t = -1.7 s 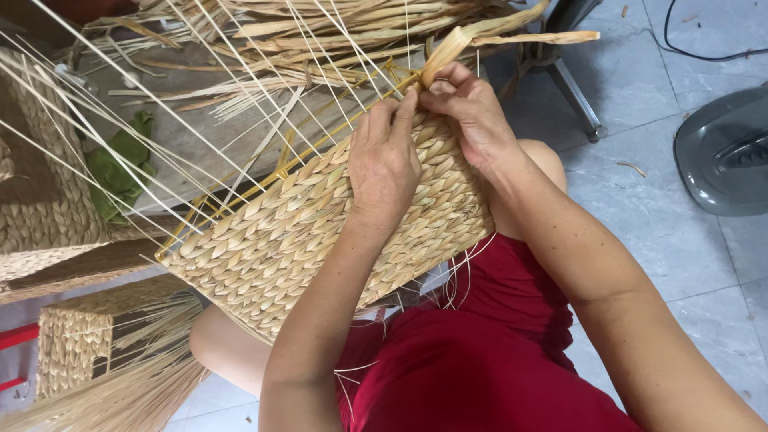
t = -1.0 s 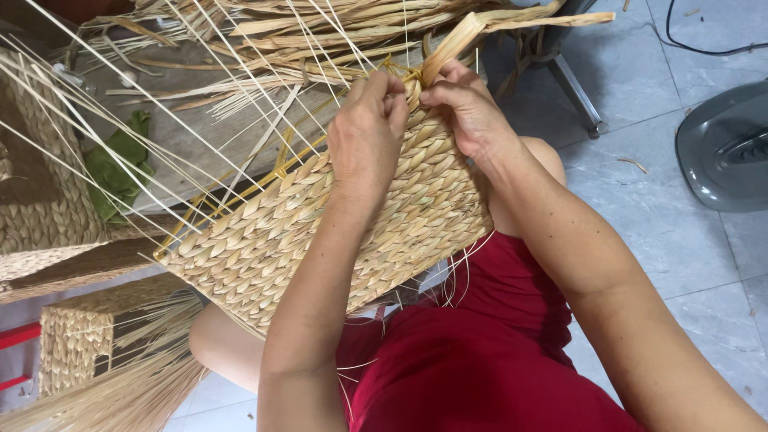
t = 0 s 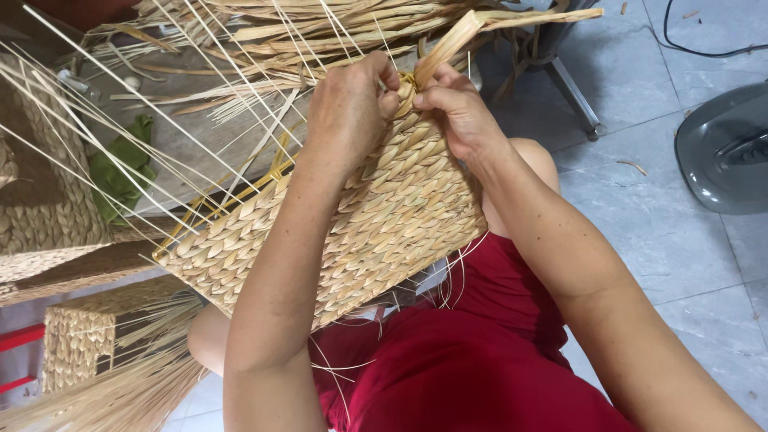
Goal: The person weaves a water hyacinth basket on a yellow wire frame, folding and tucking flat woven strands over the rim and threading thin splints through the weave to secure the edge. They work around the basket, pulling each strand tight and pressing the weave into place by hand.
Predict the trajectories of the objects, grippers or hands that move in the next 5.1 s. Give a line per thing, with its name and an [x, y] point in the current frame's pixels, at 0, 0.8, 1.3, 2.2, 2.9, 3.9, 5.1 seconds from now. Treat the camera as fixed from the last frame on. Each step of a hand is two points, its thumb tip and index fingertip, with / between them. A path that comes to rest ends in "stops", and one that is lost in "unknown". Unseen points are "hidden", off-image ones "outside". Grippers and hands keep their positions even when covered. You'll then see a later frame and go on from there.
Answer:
long kinked water hyacinth strand: [510, 20] [512, 20] [507, 17] [508, 16] [507, 17] [486, 27] [177, 102]
shorter brownish water hyacinth strand: hidden [536, 31] [384, 204] [396, 161] [396, 161] [382, 199] [361, 204]
left hand: [393, 98]/[388, 89] [393, 96]/[391, 90] [400, 97]/[398, 97] [407, 101]/[398, 108] [388, 132]/[378, 124] [355, 233]/[352, 210] [382, 98]/[389, 92]
right hand: [418, 98]/[412, 65] [423, 98]/[419, 68] [422, 99]/[417, 67] [422, 98]/[418, 70] [423, 101]/[419, 72] [424, 86]/[409, 66] [396, 76]/[397, 67]

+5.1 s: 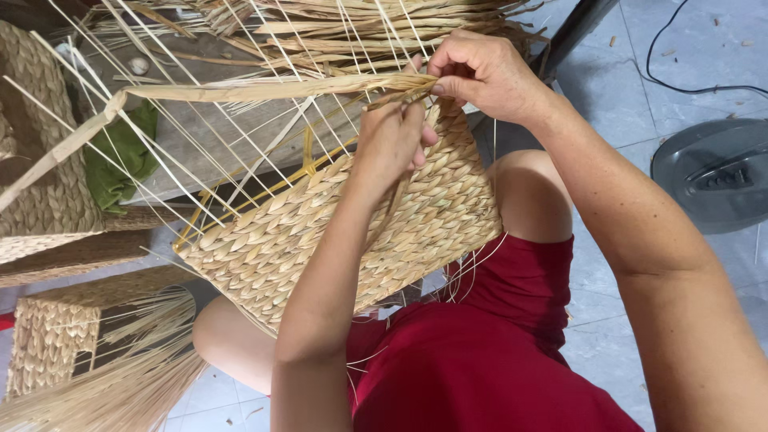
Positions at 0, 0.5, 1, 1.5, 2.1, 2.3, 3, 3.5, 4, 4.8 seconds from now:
long kinked water hyacinth strand: [216, 92] [229, 150] [270, 205] [269, 196] [249, 209] [249, 209] [245, 215] [307, 223] [303, 248] [216, 133]
shorter brownish water hyacinth strand: [390, 206] [410, 163] [410, 163] [332, 134] [241, 100] [272, 49] [375, 122] [355, 170] [395, 132] hidden
left hand: [416, 106]/[421, 100] [384, 130]/[411, 111] [395, 124]/[391, 115] [421, 147]/[410, 133] [377, 141]/[366, 136] [399, 110]/[407, 102] [380, 125]/[365, 96] [355, 178]/[348, 173] [425, 171]/[388, 153] [395, 144]/[386, 142]
right hand: [434, 87]/[436, 78] [425, 88]/[426, 81] [427, 98]/[428, 90] [440, 65]/[436, 65] [411, 105]/[414, 94] [420, 98]/[421, 87] [411, 103]/[404, 99] [409, 100]/[418, 91] [429, 74]/[424, 70] [402, 115]/[405, 101]

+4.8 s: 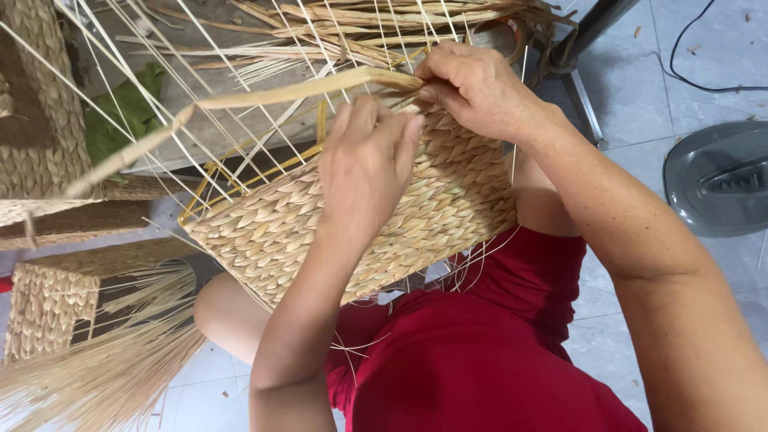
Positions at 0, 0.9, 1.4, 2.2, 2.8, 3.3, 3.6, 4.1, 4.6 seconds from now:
long kinked water hyacinth strand: [228, 101] [248, 186] [251, 203] [224, 200] [219, 185] [353, 216] [294, 255] [313, 260] [282, 234]
shorter brownish water hyacinth strand: hidden [397, 133] [382, 164] [332, 100] [291, 47] [359, 42] [381, 39] [371, 125] [371, 132]
left hand: [417, 123]/[407, 120] [395, 145]/[381, 122] [371, 143]/[358, 139] [383, 115]/[376, 110] [383, 104]/[382, 91] [390, 98]/[396, 99] [388, 88]/[397, 98] [377, 142]/[361, 116] [371, 165]/[378, 116]
right hand: [423, 94]/[427, 78] [413, 96]/[406, 89] [415, 96]/[422, 87] [402, 118]/[395, 101] [404, 97]/[409, 83] [409, 92]/[412, 81] [417, 86]/[418, 76] [404, 110]/[402, 103] [407, 92]/[408, 82]

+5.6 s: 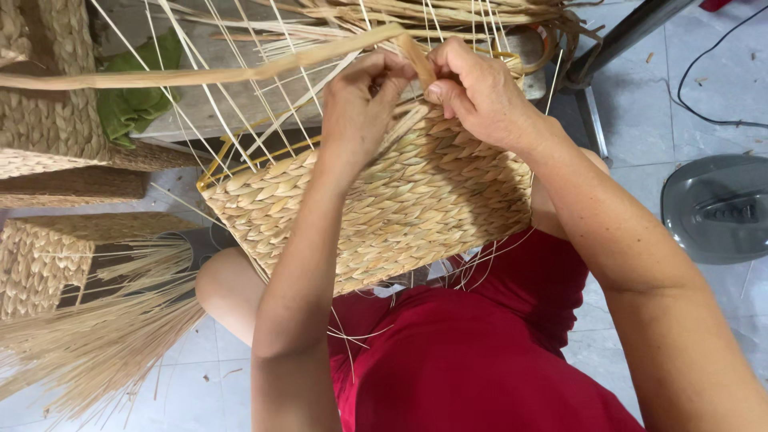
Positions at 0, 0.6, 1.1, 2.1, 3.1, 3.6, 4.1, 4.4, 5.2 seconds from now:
long kinked water hyacinth strand: [204, 77] [210, 151] [260, 207] [291, 240] [292, 238] [281, 231] [227, 118] [183, 108] [228, 174]
shorter brownish water hyacinth strand: [398, 130] [391, 141] [400, 137] [314, 79] [362, 131] [303, 140] [230, 152] [269, 153] [359, 158]
left hand: [403, 75]/[407, 75] [371, 130]/[345, 91] [403, 158]/[377, 120] [383, 111]/[384, 105] [353, 142]/[341, 139] [364, 157]/[369, 131] [370, 134]/[346, 129] [365, 110]/[365, 86] [336, 143]/[312, 121]
right hand: [432, 85]/[436, 74] [417, 100]/[414, 90] [415, 94]/[422, 82] [409, 95]/[413, 85] [396, 109]/[400, 103] [406, 102]/[407, 88] [385, 114]/[390, 104] [390, 103]/[395, 94] [382, 115]/[380, 109]

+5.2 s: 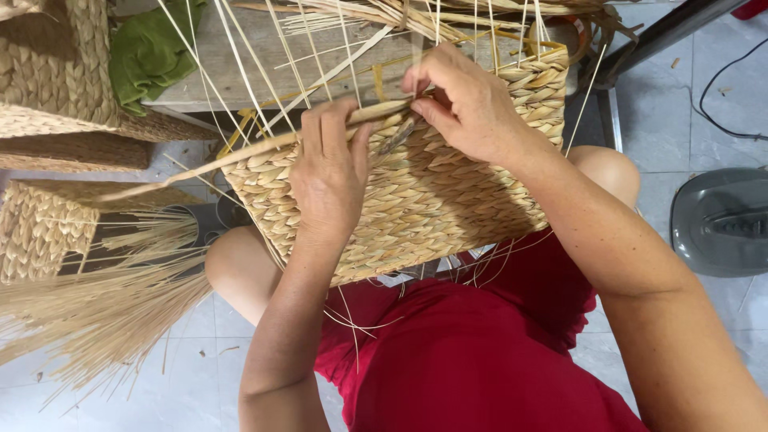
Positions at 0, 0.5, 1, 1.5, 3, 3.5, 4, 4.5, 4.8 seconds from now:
long kinked water hyacinth strand: [258, 149] [271, 192] [248, 204] [309, 239] [392, 138] [387, 149] stops
shorter brownish water hyacinth strand: [394, 142] [404, 131] [364, 101] [329, 74] [371, 129] [380, 120] hidden hidden hidden
left hand: [370, 125]/[349, 99] [395, 169]/[386, 120] [373, 136]/[359, 125] [392, 153]/[382, 146] [398, 117]/[388, 101] [395, 118]/[385, 102] [364, 144]/[374, 123] [369, 150]/[376, 129] [366, 148]/[375, 130]
right hand: [417, 99]/[417, 92] [413, 85]/[422, 78] [397, 115]/[399, 106] [402, 100]/[410, 93] [411, 100]/[404, 97] [414, 95]/[402, 95] [412, 87]/[404, 87] [409, 96]/[403, 94] [405, 99]/[399, 99]

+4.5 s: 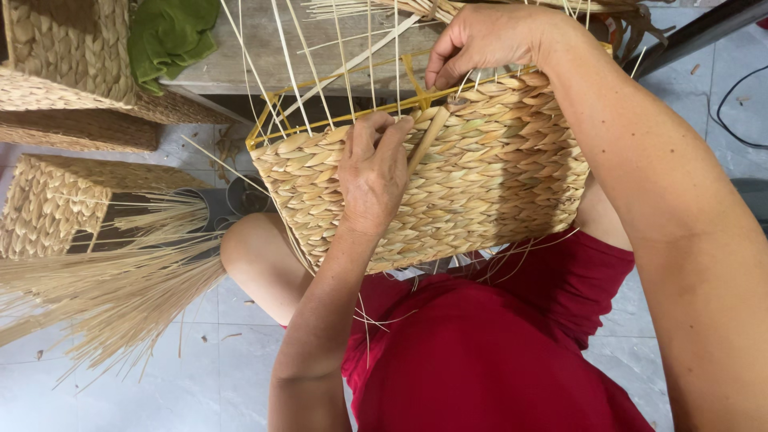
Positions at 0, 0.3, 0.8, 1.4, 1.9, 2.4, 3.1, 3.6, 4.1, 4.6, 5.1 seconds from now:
shorter brownish water hyacinth strand: hidden hidden hidden [390, 133] [347, 138] hidden hidden hidden hidden hidden hidden
left hand: [396, 140]/[407, 119] [394, 139]/[405, 120] [415, 116]/[402, 116] [358, 154]/[348, 155] [297, 151]/[292, 154] [469, 87]/[438, 80] [462, 62]/[452, 68] [476, 98]/[454, 89] [404, 130]/[404, 101] [287, 224]/[272, 204] [289, 227]/[297, 205]
right hand: [438, 88]/[431, 86] [434, 91]/[427, 91] [427, 89]/[423, 84] [463, 110]/[479, 81] [473, 92]/[490, 55] [577, 48]/[583, 28] [540, 43]/[536, 43] [537, 82]/[538, 61] [587, 112]/[565, 104] [587, 121]/[570, 139] [610, 121]/[576, 136]

